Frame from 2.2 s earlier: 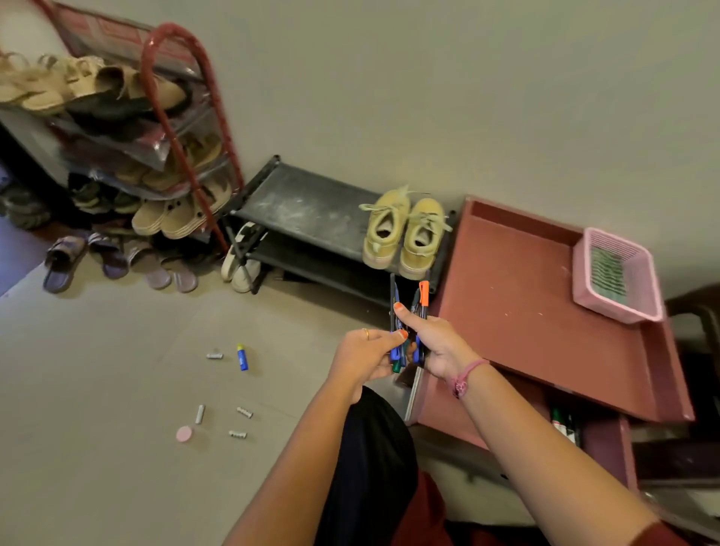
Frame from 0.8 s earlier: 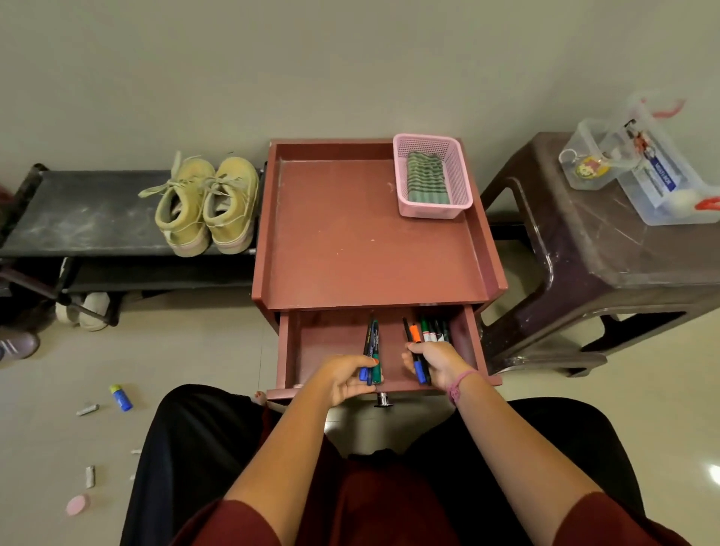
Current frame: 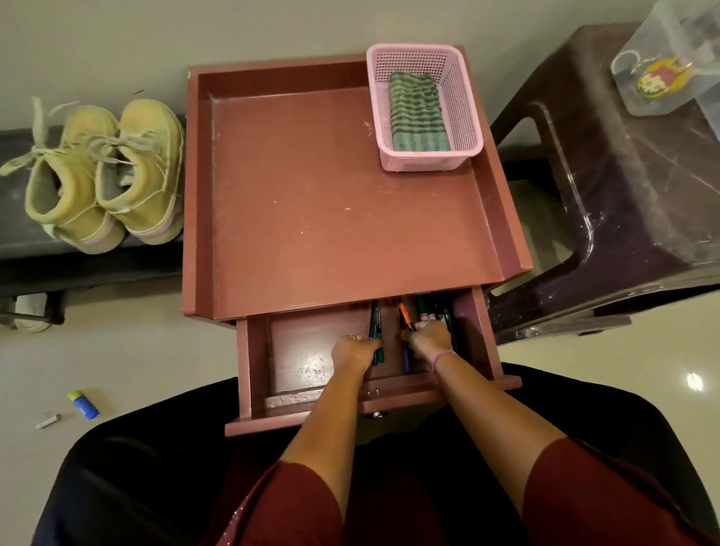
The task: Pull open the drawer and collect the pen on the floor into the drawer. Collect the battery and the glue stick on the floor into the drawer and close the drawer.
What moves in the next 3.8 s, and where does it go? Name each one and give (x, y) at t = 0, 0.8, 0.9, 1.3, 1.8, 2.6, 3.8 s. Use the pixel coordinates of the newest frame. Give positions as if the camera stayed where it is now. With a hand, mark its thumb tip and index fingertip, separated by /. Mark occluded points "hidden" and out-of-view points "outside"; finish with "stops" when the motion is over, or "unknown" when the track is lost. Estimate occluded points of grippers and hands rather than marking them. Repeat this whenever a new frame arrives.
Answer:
bunch of blue and green capped pens: (376, 333) (390, 343) (387, 343) (386, 346) (396, 345) (408, 345) hidden
bunch of orange and blue capped pens: (407, 326) (414, 332) (414, 332) (414, 337) (415, 338) (422, 340) hidden
left hand: (381, 344)/(379, 349) (380, 345)/(377, 352) (376, 344)/(375, 352) (381, 346)/(370, 341) (383, 345)/(384, 336) (383, 351)/(384, 346) outside
right hand: (403, 335)/(407, 334) (430, 331)/(435, 340) (434, 337)/(440, 344) (433, 347)/(425, 351) (428, 347)/(423, 355) (432, 346)/(429, 354) (77, 401)/(76, 420)

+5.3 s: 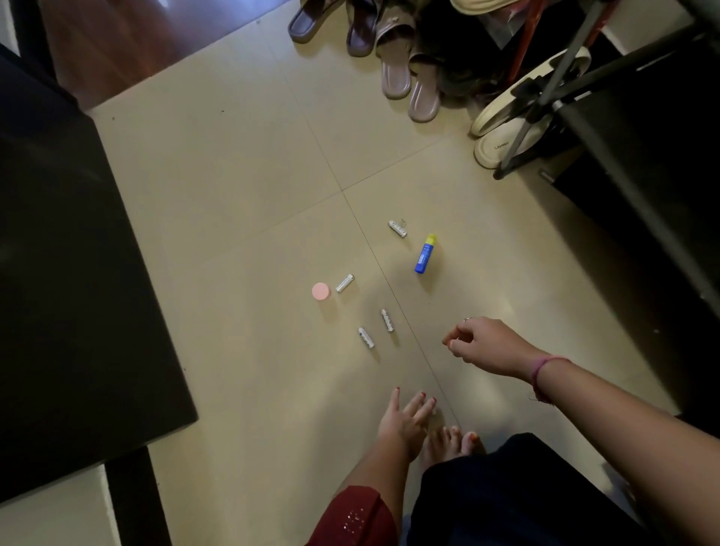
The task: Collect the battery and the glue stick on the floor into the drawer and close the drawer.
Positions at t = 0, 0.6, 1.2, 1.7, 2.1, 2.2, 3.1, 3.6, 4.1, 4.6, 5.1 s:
white battery: hidden (401, 333) hidden hidden hidden hidden hidden (462, 333) (470, 341) (487, 346) (486, 346)
white battery: (366, 338) (366, 338) (363, 339) (361, 339) (359, 339) (356, 336) (413, 338) (456, 339) (464, 344) (482, 348) (481, 347)
white battery: (387, 321) (387, 321) (387, 321) (388, 314) (365, 334) (363, 333) (413, 335) (450, 337) (460, 341) (478, 343) (478, 341)
white battery: (397, 229) (397, 229) (397, 229) (397, 229) (397, 229) (397, 229) (397, 229) (397, 229) (397, 229) (397, 229) (402, 249)
left hand: (414, 433)/(427, 405) (412, 339)/(412, 336) (378, 321)/(373, 321) (385, 316)/(383, 311) (372, 332)/(365, 345) (372, 333)/(362, 342) (430, 319)/(433, 300) (357, 303)/(348, 289) (348, 295)/(350, 295) (387, 244)/(395, 223) (373, 248)/(379, 236)
right hand: (452, 341)/(443, 347) (439, 323)/(429, 321) (441, 313)/(450, 327) (456, 331)/(463, 344) (444, 327)/(452, 343) (439, 329)/(445, 344) (435, 309)/(417, 310) (454, 301)/(453, 322) (463, 308)/(463, 327) (483, 311)/(481, 329) (482, 311)/(481, 329)

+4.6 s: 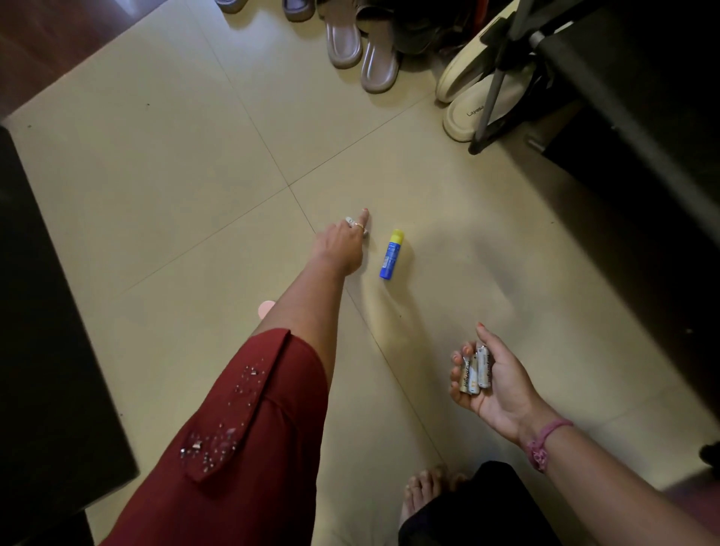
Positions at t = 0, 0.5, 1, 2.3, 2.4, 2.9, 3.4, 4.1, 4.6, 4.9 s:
white battery: (484, 367) (485, 363) (482, 339) hidden hidden hidden hidden hidden outside outside
white battery: (474, 375) (474, 372) (471, 344) hidden hidden hidden hidden outside outside outside
white battery: (465, 375) (465, 371) (461, 343) hidden hidden hidden hidden outside outside outside
white battery: hidden hidden (375, 296) hidden hidden hidden hidden hidden outside outside
white battery: (356, 225) (361, 250) (367, 280) hidden hidden hidden hidden hidden hidden hidden
left hand: (349, 238)/(361, 209) (334, 244)/(342, 227) (367, 278)/(370, 293) unknown
right hand: (473, 323)/(471, 351) (473, 323)/(471, 351) (475, 304)/(461, 319) unknown

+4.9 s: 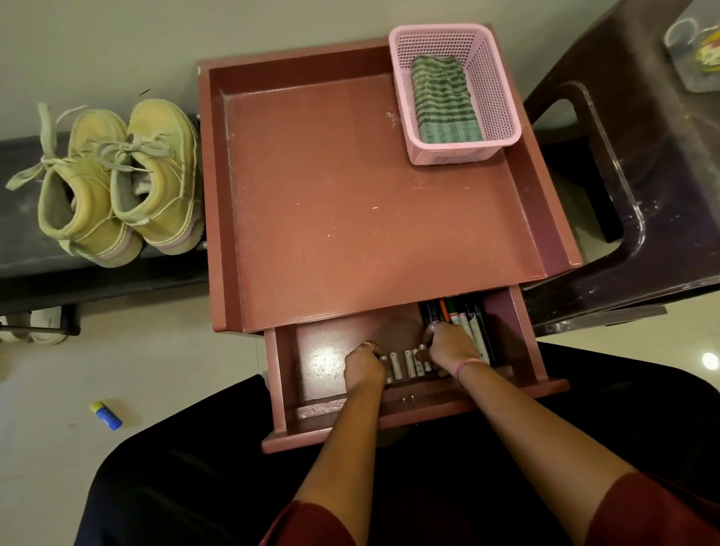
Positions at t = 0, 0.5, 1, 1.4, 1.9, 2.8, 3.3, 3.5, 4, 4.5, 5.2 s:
blue glue stick with yellow cap: (107, 415) (107, 415) (107, 415) (107, 415) (107, 415) (107, 415) (107, 415) (107, 415) (91, 420) (95, 436) outside
small round pink container: (90, 536) (90, 536) (90, 536) (90, 536) (90, 536) (90, 536) (90, 536) (90, 536) hidden hidden (22, 510)
left hand: (375, 363)/(382, 352) (392, 368)/(392, 362) (377, 370)/(383, 364) (339, 365)/(343, 354) (154, 445)/(164, 421) outside outside outside (89, 534)/(65, 528) (117, 537)/(115, 532) (41, 500)/(25, 495)
right hand: (441, 343)/(425, 338) (443, 349)/(426, 345) (446, 337)/(449, 350) (419, 342)/(416, 357) (245, 400)/(240, 413) (9, 467)/outside (72, 454)/(66, 449) (84, 449)/(70, 443) (110, 438)/(98, 437) (107, 438)/(111, 436) (28, 446)/(30, 439)

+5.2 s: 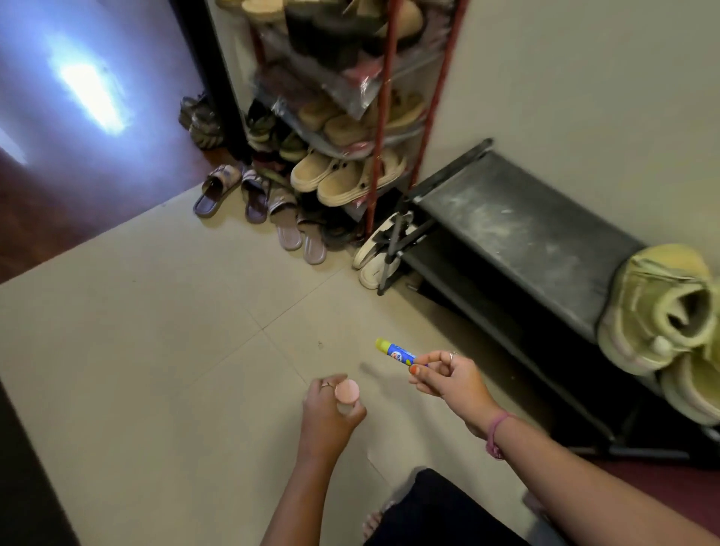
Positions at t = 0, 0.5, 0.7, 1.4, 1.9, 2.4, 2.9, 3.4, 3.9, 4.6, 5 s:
blue glue stick with yellow cap: (397, 353) (664, 460) outside outside outside outside outside outside stops
small round pink container: (347, 392) (529, 431) (678, 481) outside outside outside outside outside outside outside outside
left hand: (361, 403)/(351, 378) (572, 469)/(552, 425) outside/(716, 477) outside outside outside outside outside outside outside outside
right hand: (419, 371)/(421, 366) outside/(717, 500) outside unknown

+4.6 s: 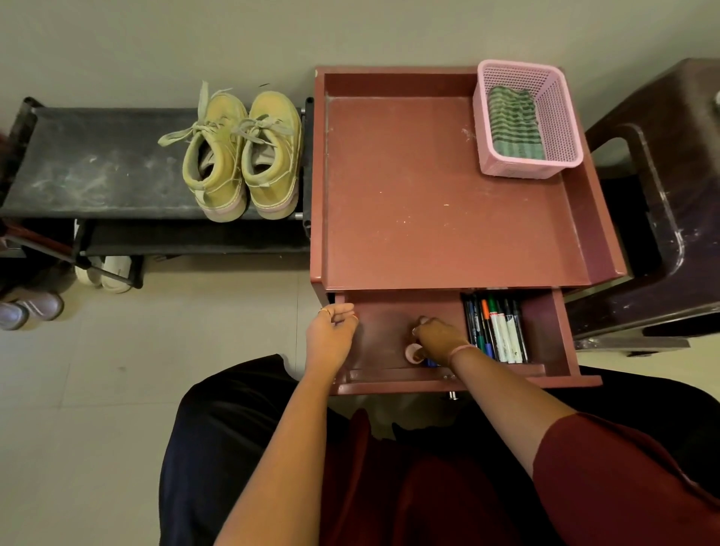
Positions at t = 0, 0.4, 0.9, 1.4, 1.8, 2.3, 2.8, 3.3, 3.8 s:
red wooden drawer: (452, 340) (452, 340) (446, 333) (457, 349) (458, 329) (449, 309) (449, 300) (446, 306) (446, 306)
left hand: (351, 316)/(351, 308) (334, 332)/(333, 323) (337, 360)/(332, 357) (363, 370)/(366, 365) (373, 328)/(364, 332) (397, 282)/(372, 299) (399, 279)/(385, 293) (392, 284)/(381, 293) (393, 290)/(383, 303)
right hand: (421, 349)/(415, 337) (464, 336)/(458, 335) (548, 370)/(542, 365) (556, 374)/(534, 384) (540, 325)/(529, 334) (511, 273)/(505, 301) (504, 270)/(497, 285) (502, 276)/(499, 292) (499, 284)/(498, 300)

